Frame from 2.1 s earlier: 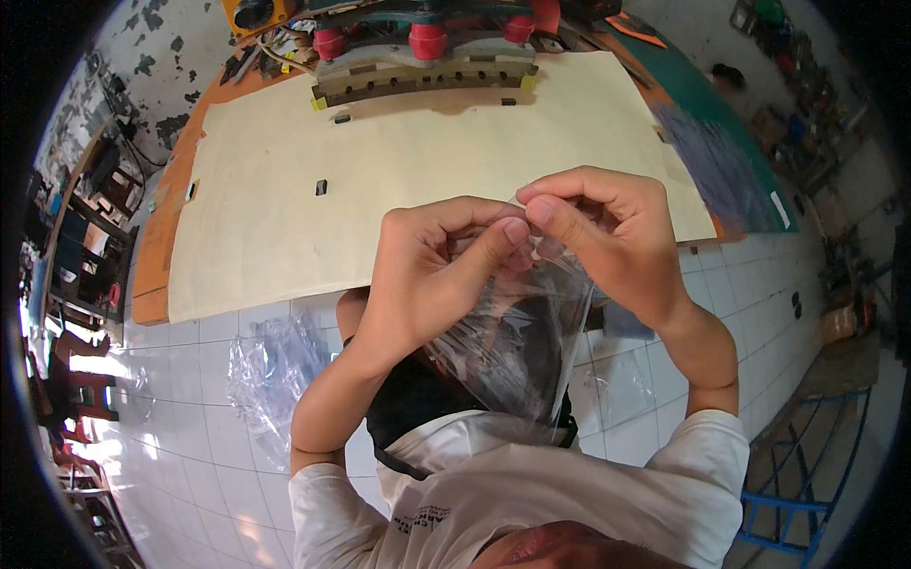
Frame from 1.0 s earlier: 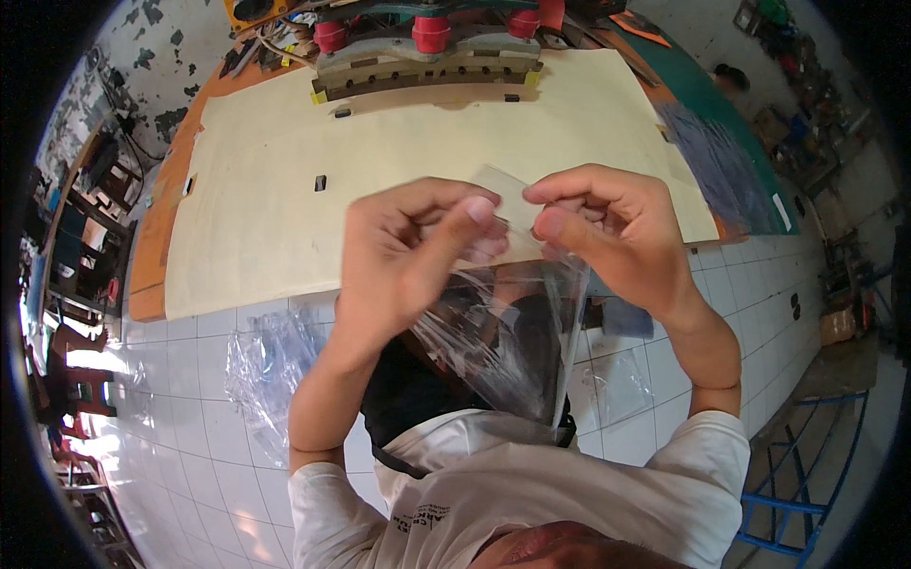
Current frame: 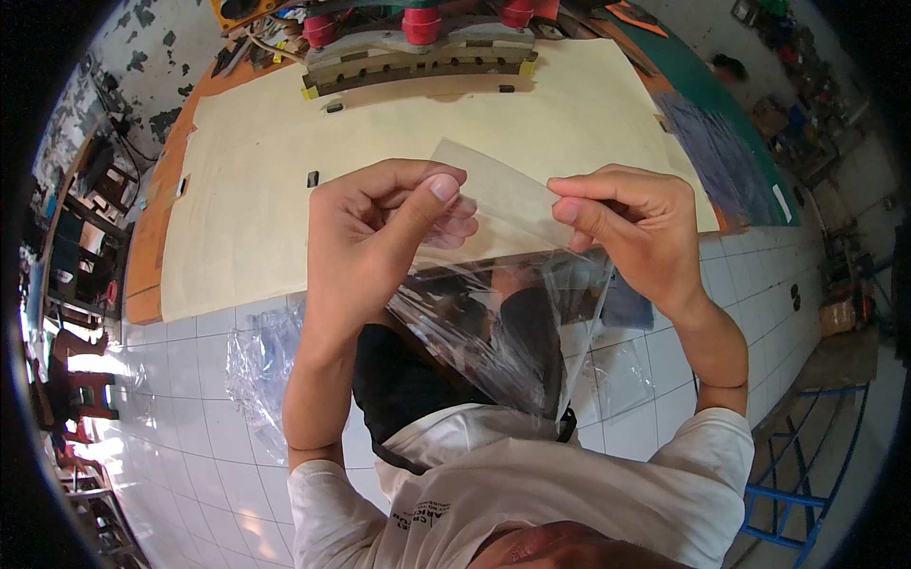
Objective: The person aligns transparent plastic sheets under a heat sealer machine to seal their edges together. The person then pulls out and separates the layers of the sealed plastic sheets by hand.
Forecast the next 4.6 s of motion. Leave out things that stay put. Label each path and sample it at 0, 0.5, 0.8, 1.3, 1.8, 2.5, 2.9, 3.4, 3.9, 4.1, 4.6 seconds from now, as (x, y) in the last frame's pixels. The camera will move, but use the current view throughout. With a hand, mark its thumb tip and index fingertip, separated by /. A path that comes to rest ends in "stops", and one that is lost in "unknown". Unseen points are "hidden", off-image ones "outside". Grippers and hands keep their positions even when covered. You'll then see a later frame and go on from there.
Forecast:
transparent plastic sheet: (508, 292) (507, 292) (507, 293) (508, 297) (509, 297) (505, 298) (512, 320) (543, 342) (605, 368) (648, 391) (723, 384)
left hand: (448, 177)/(455, 178) (453, 177)/(462, 180) (457, 166)/(467, 169) (462, 163)/(472, 156) unknown

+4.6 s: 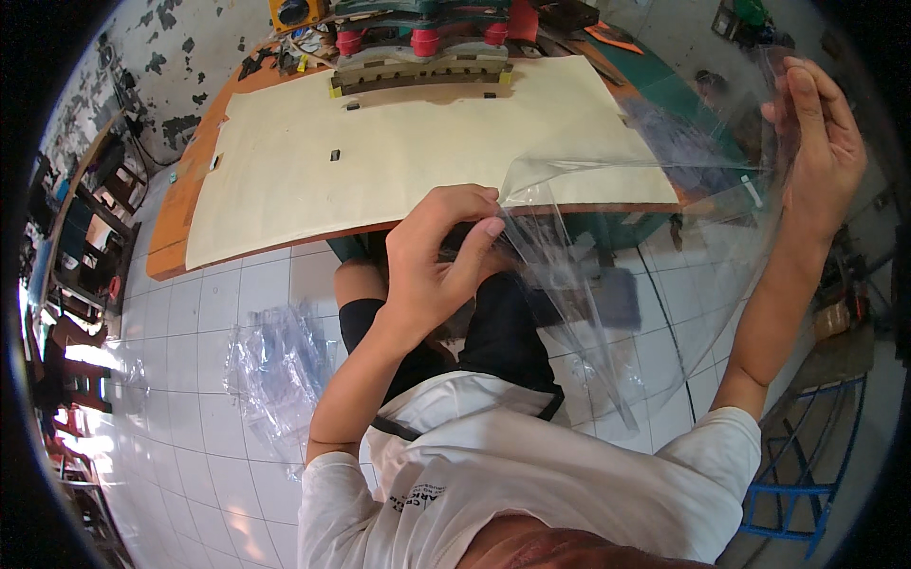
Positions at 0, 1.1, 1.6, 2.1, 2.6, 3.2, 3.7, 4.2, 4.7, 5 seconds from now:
transparent plastic sheet: (648, 242) (587, 199) (550, 206) (544, 217) (536, 213) (567, 230) (580, 225) (561, 252) (452, 272) (373, 242)
left hand: (488, 223)/(481, 197) (483, 212)/(482, 200) (445, 221)/(425, 215) (434, 217)/(398, 209) (414, 240)/(375, 239) (461, 314)/(442, 303) (487, 251)/(506, 230) (476, 257)/(493, 238) (362, 261)/(309, 266) (279, 98)/(283, 86)
right hand: (796, 78)/(790, 62) (729, 79)/(728, 73) (662, 83)/(659, 78) (650, 93)/(645, 89) (619, 102)/(613, 107) (601, 122)/(605, 126) (580, 137)/(579, 142) (482, 227)/(482, 223) (330, 244)/(302, 215) (428, 143)/(380, 128)

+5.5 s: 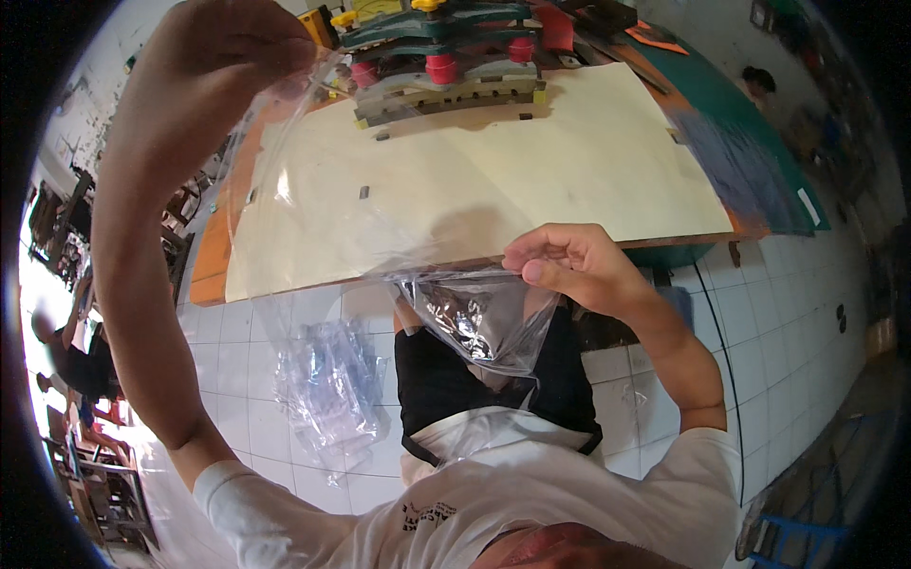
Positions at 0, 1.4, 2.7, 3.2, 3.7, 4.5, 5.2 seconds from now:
transparent plastic sheet: (384, 277) (524, 257) (516, 234) (511, 240) (517, 244) (531, 248) (515, 243)
left hand: (261, 72)/(273, 51) (363, 164)/(367, 167) (396, 172)/(397, 172) (394, 186)/(390, 180) (373, 200)/(378, 195) (375, 206)/(370, 194) (374, 205)/(363, 185)
right hand: (525, 275)/(507, 253) (672, 210)/(659, 212) (676, 197)/(668, 198) (673, 194)/(666, 196) (659, 196)/(652, 198) (654, 205)/(640, 204) (651, 202)/(639, 211)

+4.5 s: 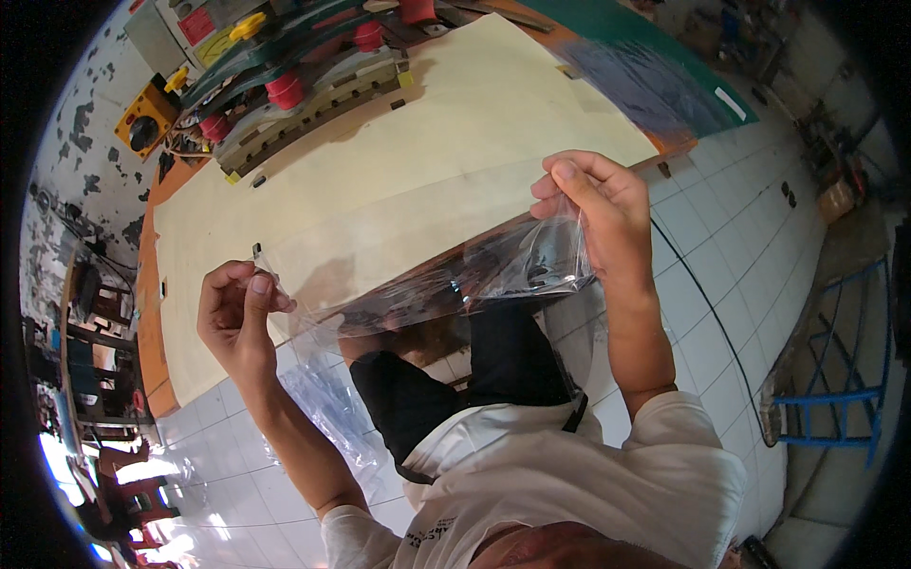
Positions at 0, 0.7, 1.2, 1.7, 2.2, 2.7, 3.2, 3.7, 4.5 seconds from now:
transparent plastic sheet: (434, 263) (414, 264) (416, 293) (411, 289) (397, 280) (384, 242) (377, 196) (348, 168) (356, 210)
left hand: (260, 275)/(252, 264) (257, 277)/(240, 259) (237, 339)/(195, 315) (217, 290)/(210, 267) (197, 273)/(207, 265) (198, 240)/(208, 239) (213, 190)/(218, 192) (205, 158)/(209, 161) (228, 173)/(236, 181)
right hand: (564, 163)/(548, 166) (560, 160)/(548, 173) (550, 158)/(541, 170) (600, 146)/(582, 153) (591, 132)/(572, 141) (550, 110)/(530, 109) (508, 77)/(495, 93) (477, 32)/(470, 45) (453, 57)/(455, 69)

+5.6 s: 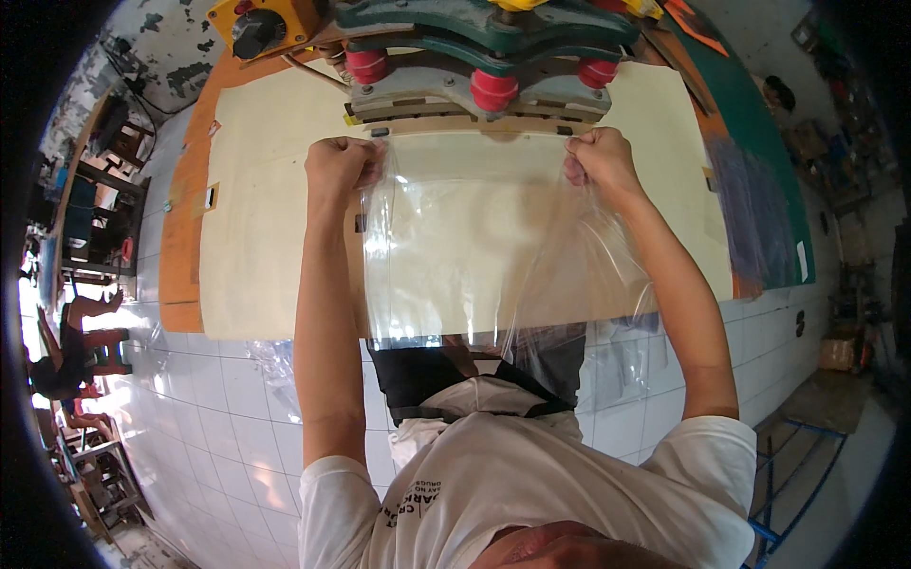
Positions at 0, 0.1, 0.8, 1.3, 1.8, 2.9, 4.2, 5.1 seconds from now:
left hand: (369, 146)/(374, 151) (370, 146)/(373, 151) (380, 144)/(353, 140) (384, 146)/(351, 140) (383, 151)/(363, 155) (385, 145)/(352, 155) (384, 147)/(352, 153) (375, 144)/(351, 143)

